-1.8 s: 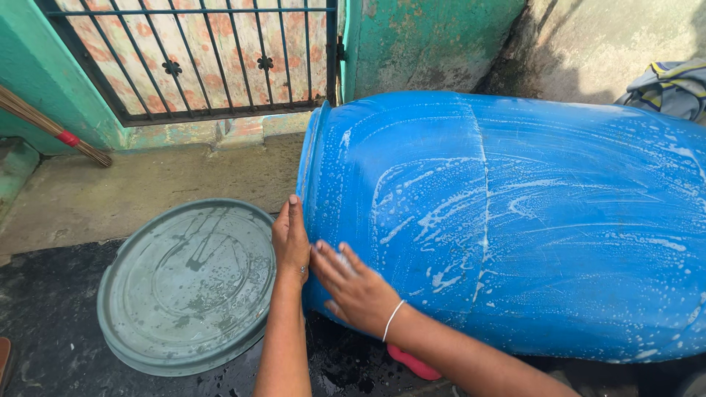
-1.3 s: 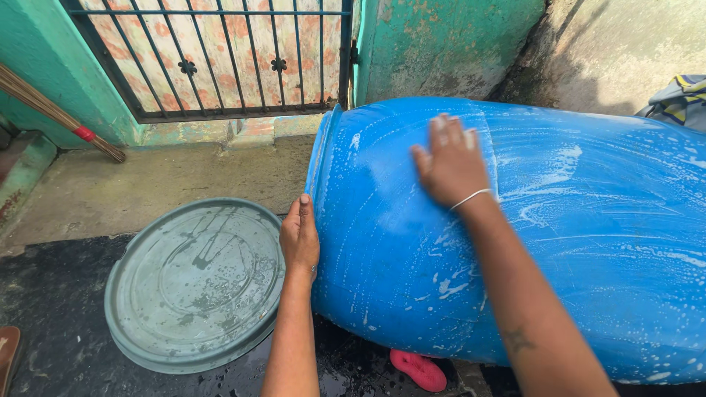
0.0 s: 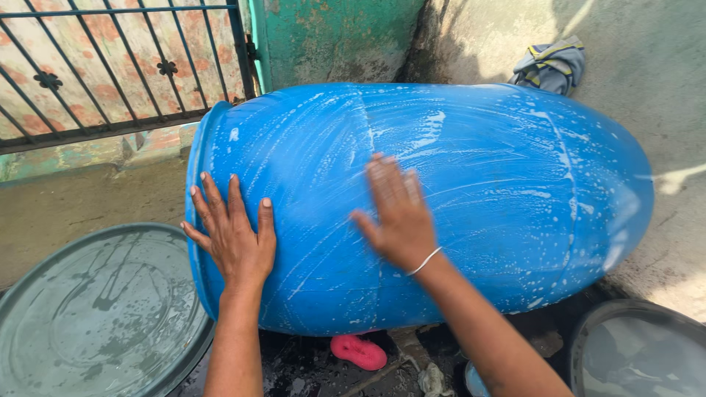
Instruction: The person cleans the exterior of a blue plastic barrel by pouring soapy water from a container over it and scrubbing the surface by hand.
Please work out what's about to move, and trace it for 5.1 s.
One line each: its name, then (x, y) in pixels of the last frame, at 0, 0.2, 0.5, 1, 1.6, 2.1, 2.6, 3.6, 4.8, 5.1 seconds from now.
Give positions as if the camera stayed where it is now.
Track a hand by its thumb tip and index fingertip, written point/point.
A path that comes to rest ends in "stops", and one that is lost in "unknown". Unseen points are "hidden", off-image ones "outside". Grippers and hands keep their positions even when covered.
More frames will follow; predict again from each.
blue plastic barrel: (419, 207) (404, 209) (404, 213) (410, 209) (428, 195) (431, 196) (434, 197) (418, 189) (419, 198) (422, 192)
left hand: (266, 201)/(228, 177) (276, 199)/(234, 172) (306, 198)/(265, 166) (300, 175)/(268, 146) (422, 163)/(395, 125) (421, 166)/(394, 127) (426, 168)/(397, 129) (409, 164)/(382, 116) (416, 174)/(385, 125) (415, 174)/(387, 125)
right hand: (357, 216)/(375, 169) (538, 147)/(563, 127) (349, 263)/(367, 206) (600, 206)/(625, 191) (640, 186)/(651, 180) (584, 169)/(596, 147) (458, 174)/(471, 137) (630, 153)/(629, 151) (438, 223)/(462, 182) (518, 209)/(550, 180)

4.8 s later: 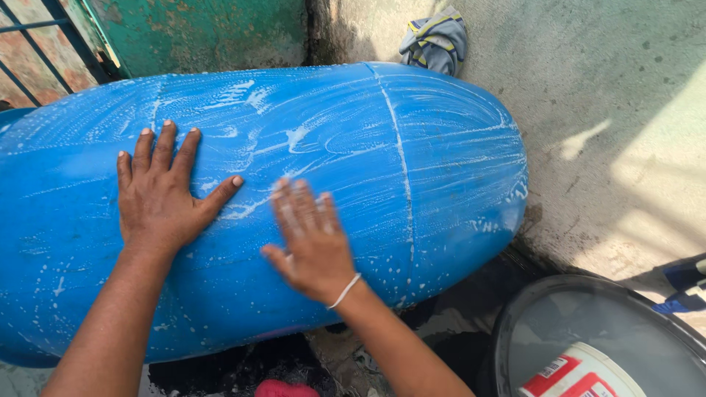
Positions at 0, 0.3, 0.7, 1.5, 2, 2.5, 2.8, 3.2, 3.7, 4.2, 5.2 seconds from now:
blue plastic barrel: (259, 210) (264, 202) (266, 197) (266, 200) (269, 198) (268, 203) (263, 204) (276, 200) (271, 203) (259, 205) (272, 198)
left hand: (242, 184)/(195, 131) (242, 184)/(198, 131) (240, 169)/(192, 128) (245, 170)/(200, 130) (248, 170)/(202, 132) (245, 172)/(202, 135) (243, 170)/(198, 131) (251, 171)/(210, 133) stops
right hand: (285, 235)/(303, 183) (383, 200)/(413, 161) (457, 223)/(484, 210) (291, 260)/(324, 218) (515, 211)/(519, 211) (405, 217)/(440, 193) (504, 218)/(514, 219) (375, 212)/(411, 178) (340, 215)/(370, 177) (522, 168)/(523, 176) (419, 244)/(452, 229)

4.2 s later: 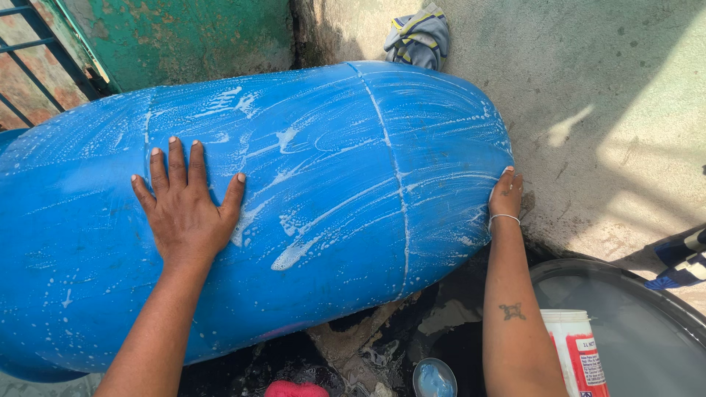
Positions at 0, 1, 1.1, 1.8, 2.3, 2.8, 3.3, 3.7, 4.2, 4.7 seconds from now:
blue plastic barrel: (254, 212) (266, 204) (265, 201) (268, 203) (270, 203) (266, 208) (254, 208) (246, 210) (225, 217) (226, 217)
left hand: (240, 178)/(196, 147) (241, 178)/(197, 145) (243, 177)/(199, 146) (246, 178)/(203, 145) (244, 173)/(200, 141) (245, 175)/(202, 144) (238, 180)/(193, 146) (236, 177)/(192, 147) (179, 249)/(137, 206) (174, 267)/(124, 228)
right hand: (512, 164)/(514, 172) (415, 244)/(446, 228) (343, 245)/(371, 210) (300, 247)/(319, 196) (476, 196)/(502, 190) (499, 174)/(519, 171) (317, 229)/(332, 184) (448, 182)/(474, 163) (506, 183)/(509, 181) (344, 194)/(363, 155)

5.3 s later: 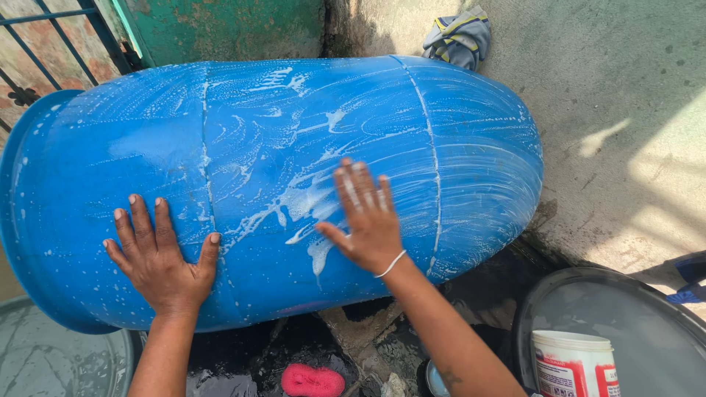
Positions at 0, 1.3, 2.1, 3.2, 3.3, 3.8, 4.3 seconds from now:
left hand: (216, 234)/(160, 199) (215, 231)/(150, 196) (218, 231)/(153, 197) (218, 228)/(152, 198) (214, 225)/(151, 197) (24, 256)/outside (51, 257)/(64, 286)
right hand: (324, 222)/(345, 171) (302, 222)/(314, 166) (292, 187)/(305, 131) (418, 102)/(446, 87) (287, 148)/(312, 111) (428, 171)/(458, 143) (117, 324)/(111, 259)

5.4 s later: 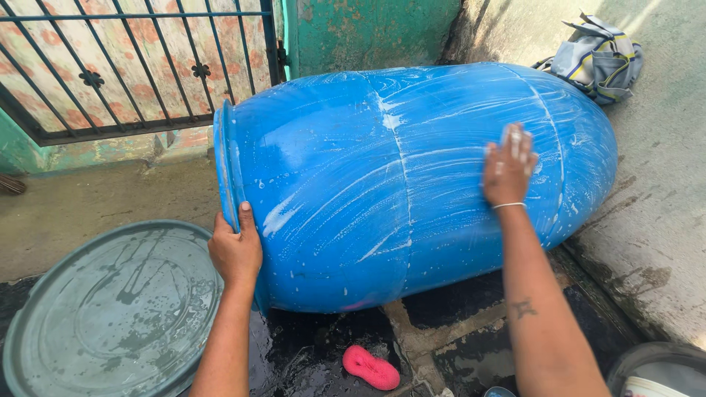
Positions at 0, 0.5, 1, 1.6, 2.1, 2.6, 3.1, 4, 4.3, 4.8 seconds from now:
left hand: (246, 203)/(241, 219) (240, 202)/(246, 217) (243, 202)/(244, 210) (233, 206)/(251, 217) (229, 210)/(254, 211) (225, 210)/(247, 208) (226, 210)/(251, 210) (225, 215)/(253, 215) (226, 214)/(255, 225) (225, 215)/(254, 222)
right hand: (491, 142)/(511, 122) (274, 237)/(282, 187) (453, 203)/(478, 180) (292, 140)/(309, 105) (263, 261)/(254, 215) (293, 322)/(259, 304) (245, 147)/(250, 110) (274, 216)/(281, 170) (302, 324)/(268, 309) (289, 213)/(302, 167)

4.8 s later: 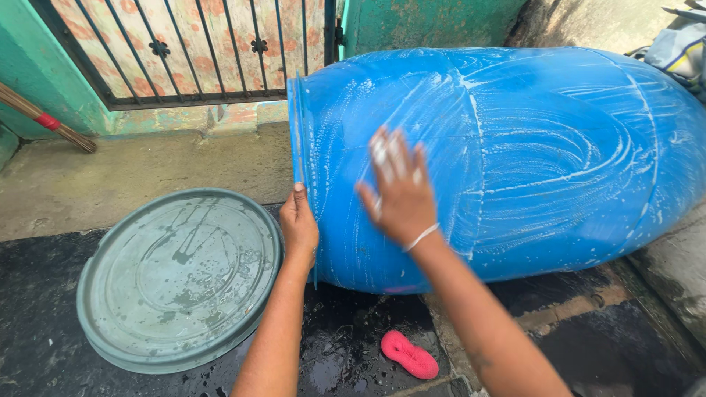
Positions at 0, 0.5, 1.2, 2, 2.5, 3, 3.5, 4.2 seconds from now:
blue plastic barrel: (491, 168) (504, 172) (506, 164) (504, 163) (504, 165) (499, 164) (504, 164) (493, 174)
left hand: (299, 185)/(321, 195) (396, 162)/(374, 125) (436, 155)/(407, 112) (441, 164)/(407, 119) (441, 168)/(406, 122) (440, 171)/(404, 124) (447, 197)/(416, 151) (343, 218)/(289, 207)
right hand: (362, 188)/(380, 143) (591, 191)/(625, 172) (595, 167)/(630, 149) (638, 184)/(672, 173) (443, 245)/(470, 199) (572, 203)/(613, 187) (627, 158)/(657, 138) (563, 174)/(594, 146)

